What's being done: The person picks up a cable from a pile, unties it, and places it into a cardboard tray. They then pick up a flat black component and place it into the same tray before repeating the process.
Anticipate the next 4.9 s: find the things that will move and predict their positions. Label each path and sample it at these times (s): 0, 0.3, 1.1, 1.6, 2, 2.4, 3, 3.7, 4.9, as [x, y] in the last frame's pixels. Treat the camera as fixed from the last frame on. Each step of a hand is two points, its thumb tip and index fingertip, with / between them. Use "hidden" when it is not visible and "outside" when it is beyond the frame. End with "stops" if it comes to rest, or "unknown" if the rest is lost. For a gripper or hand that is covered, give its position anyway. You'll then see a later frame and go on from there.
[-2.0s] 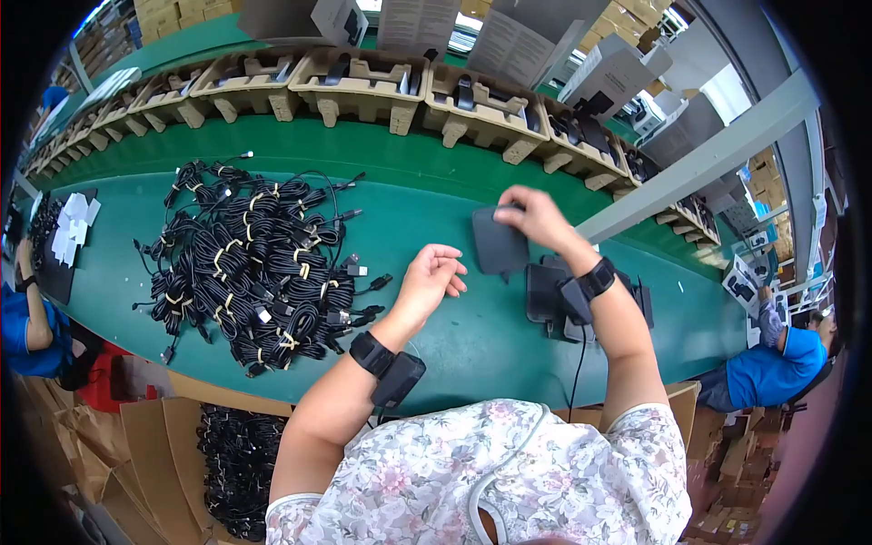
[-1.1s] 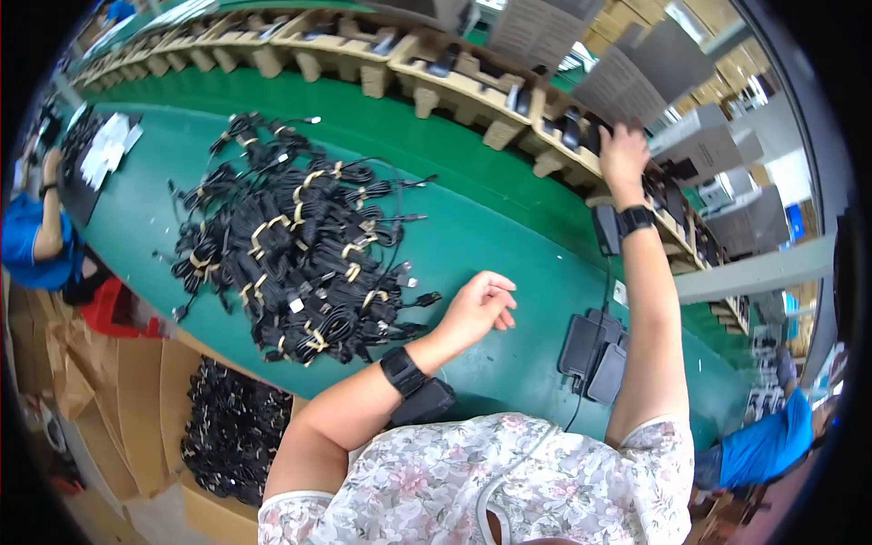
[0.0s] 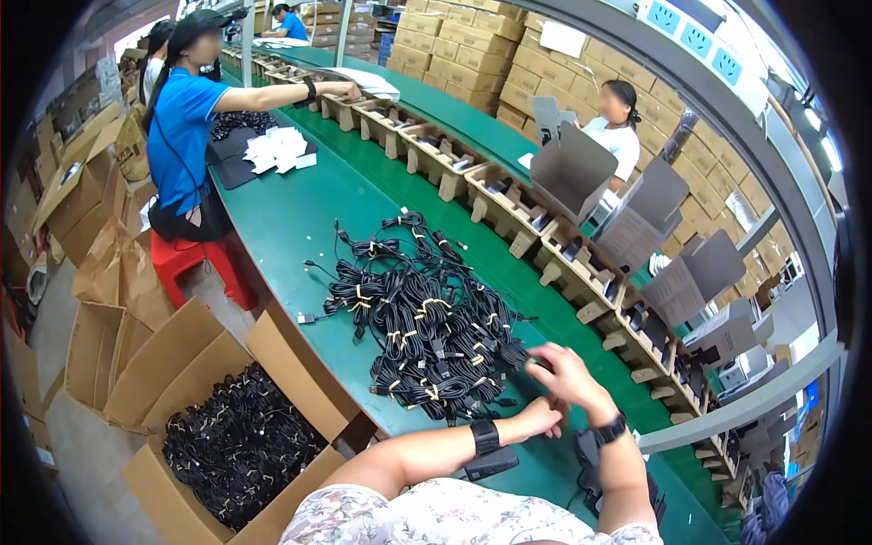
coiled black cable: [515, 354] [569, 393] [625, 412] [554, 438] [571, 416] [653, 326] hidden hidden [658, 340]
left hand: [562, 413]/[567, 409] [580, 416]/[578, 405] [568, 403]/[571, 408] [570, 415]/[561, 437] [561, 402]/[557, 420] [552, 403]/[554, 406] [548, 400]/[548, 403] stops
right hand: [530, 367]/[530, 354] [581, 406]/[581, 400] [619, 421]/[622, 411] [569, 423]/[567, 398] [570, 427]/[579, 399] [656, 328]/[661, 321] [636, 305]/[637, 305] [639, 315]/[641, 313] [597, 506]/[618, 455]

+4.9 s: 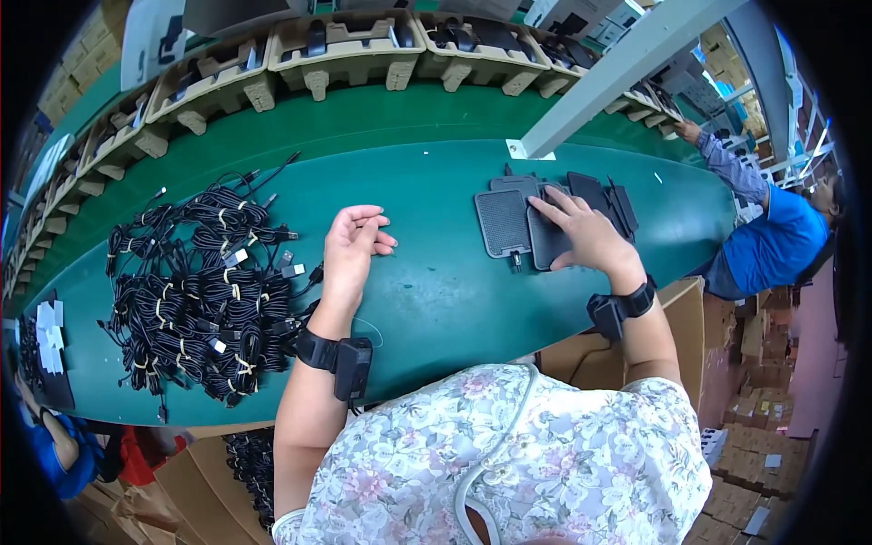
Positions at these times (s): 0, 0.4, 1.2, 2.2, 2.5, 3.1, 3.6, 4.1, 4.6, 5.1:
flat black square pad: [550, 236] [517, 240] [391, 109] [412, 26] stops
coiled black cable: hidden hidden hidden [218, 201] [212, 203] [250, 196] [413, 128] [411, 182] [386, 226] [397, 218]
left hand: [374, 218]/[378, 212] [383, 220]/[385, 209] [384, 217]/[392, 216] [402, 221]/[407, 218] [409, 217]/[411, 210] [385, 206]/[393, 189] [354, 207]/[317, 192] [367, 204]/[400, 193] [375, 196]/[410, 217] [398, 206]/[402, 219]
right hand: [563, 262]/[535, 194] [536, 233]/[530, 206] [406, 95]/[411, 92] [236, 187]/[243, 179] [223, 217]/[223, 186] [252, 209]/[247, 184] [417, 144]/[415, 130] [415, 183]/[413, 171] [394, 206]/[374, 169] [415, 211]/[416, 200]

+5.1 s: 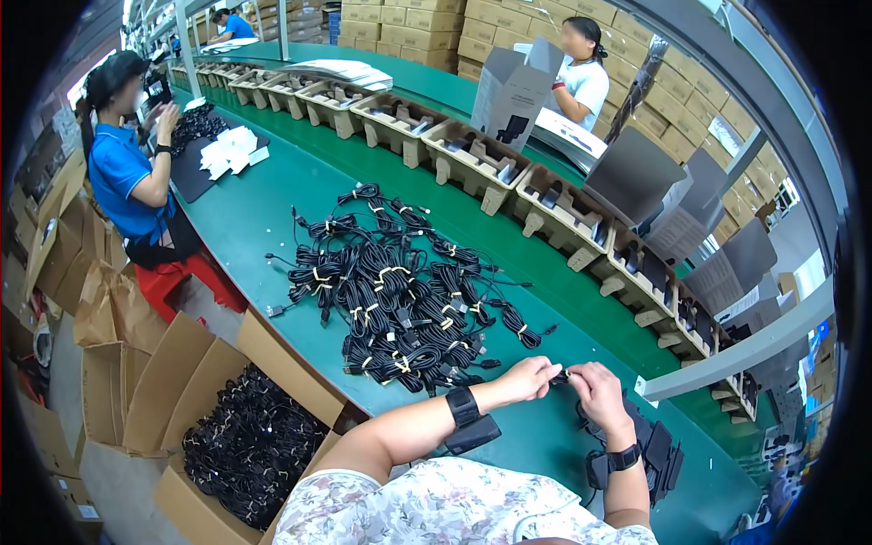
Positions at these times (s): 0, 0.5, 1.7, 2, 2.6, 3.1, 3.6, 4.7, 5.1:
flat black square pad: [603, 406] [603, 406] [603, 406] [603, 406] [603, 406] [603, 406] [607, 409] [620, 264] [628, 240]
coiled black cable: [560, 376] [626, 288] hidden hidden hidden [651, 274] [657, 281] hidden hidden
left hand: [561, 370]/[553, 380] [548, 363]/[548, 357] [554, 369]/[554, 366] [557, 372]/[556, 370] [558, 379]/[557, 375] [552, 370]/[553, 369] [555, 371]/[555, 370] [545, 358]/[547, 366] [538, 359]/[542, 365]
right hand: [570, 381]/[575, 375] [622, 297]/[627, 294] [630, 247]/[634, 244] [639, 252]/[638, 250] [645, 272]/[642, 268] [652, 300]/[655, 291] [590, 441]/[606, 381] [629, 262]/[629, 273] [636, 237]/[636, 250]

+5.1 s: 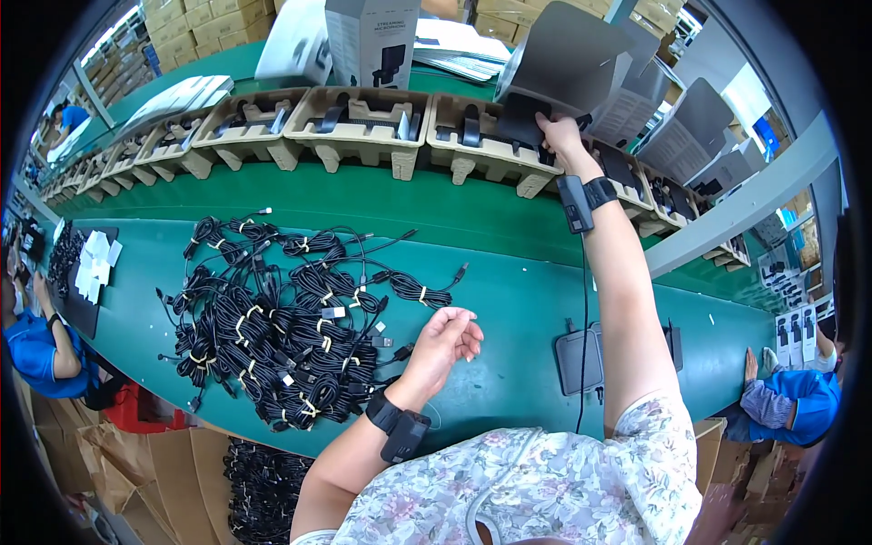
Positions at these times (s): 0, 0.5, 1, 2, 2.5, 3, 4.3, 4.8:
flat black square pad: [522, 121] [513, 159] stops
coiled black cable: [417, 290] [417, 290] [445, 265] [500, 290] [480, 333] [473, 308] hidden hidden
left hand: [463, 315]/[472, 318] [475, 312]/[482, 317] [494, 312]/[496, 309] [492, 301]/[498, 294] [483, 301]/[494, 321] [464, 291]/[465, 304] [460, 308]/[454, 293] [457, 306]/[454, 293]
right hand: [531, 112]/[537, 126] [479, 172]/[489, 166] [446, 283]/[444, 258] [504, 294]/[499, 271] [479, 347]/[460, 308] [469, 324]/[465, 294] [500, 115]/[500, 116] [485, 116]/[489, 108]

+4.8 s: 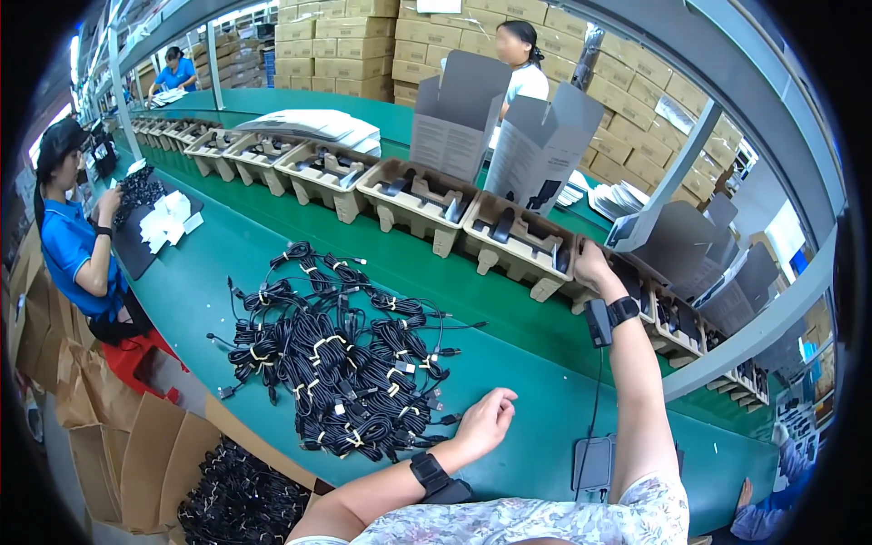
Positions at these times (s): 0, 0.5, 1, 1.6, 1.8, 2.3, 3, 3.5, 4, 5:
flat black square pad: [593, 463] [593, 463] [593, 463] [593, 463] [593, 463] [581, 443] [535, 376] [592, 246] [567, 251] [594, 265]
coiled black cable: hidden hidden hidden [400, 305] [400, 305] [400, 305] [400, 305] [400, 305] [400, 305] [436, 295]
left hand: [511, 408]/[511, 396] [514, 407]/[516, 398] [514, 409]/[516, 402] [501, 401]/[506, 397] [500, 406]/[504, 402] [495, 399]/[501, 396] [501, 377]/[506, 373] [508, 403]/[508, 395] [511, 409]/[513, 400] [516, 427]/[514, 417]
right hand: [575, 248]/[580, 242] [585, 263]/[588, 256] [589, 269]/[589, 268] [599, 278]/[597, 258] [579, 381]/[588, 348] [559, 455]/[594, 418] [542, 379]/[546, 370] [617, 236]/[615, 232] [579, 249]/[581, 238] [437, 302]/[445, 290]

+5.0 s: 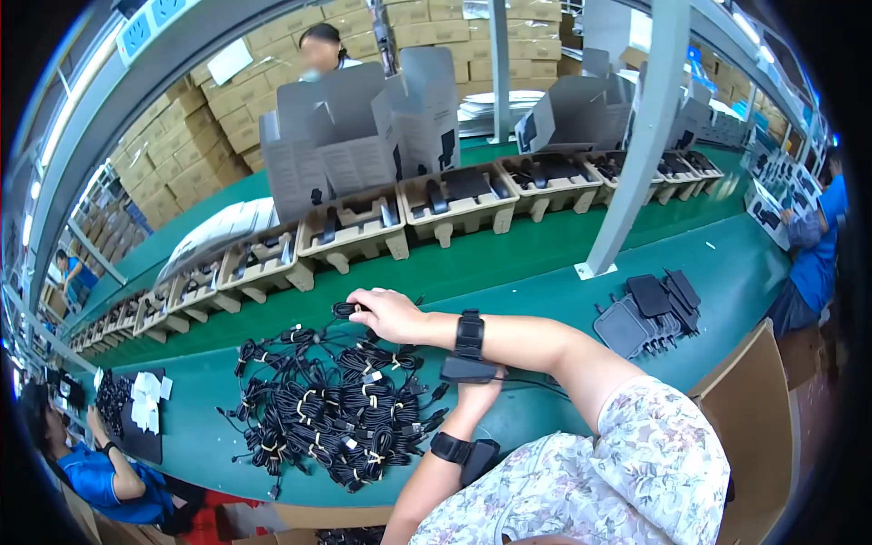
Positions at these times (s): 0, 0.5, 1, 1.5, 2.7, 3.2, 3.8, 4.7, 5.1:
flat black square pad: [557, 369] [557, 369] [557, 369] [557, 369] [557, 369] [557, 369] [532, 363] [500, 380] [496, 363]
coiled black cable: [349, 311] [476, 298] [458, 293] [424, 182] hidden [429, 201] stops
left hand: [501, 362]/[495, 354] [446, 333]/[460, 328] [464, 349]/[452, 333] [468, 352]/[461, 338] [460, 354]/[457, 341] [459, 353]/[456, 339] [450, 352]/[450, 341] stops
right hand: [353, 316]/[354, 301] [478, 288]/[464, 299] [467, 304]/[455, 281] [425, 185]/[429, 175] [423, 194]/[423, 192] [460, 221]/[453, 208] [535, 387]/[527, 339] [511, 410]/[496, 352] [493, 371]/[494, 339]

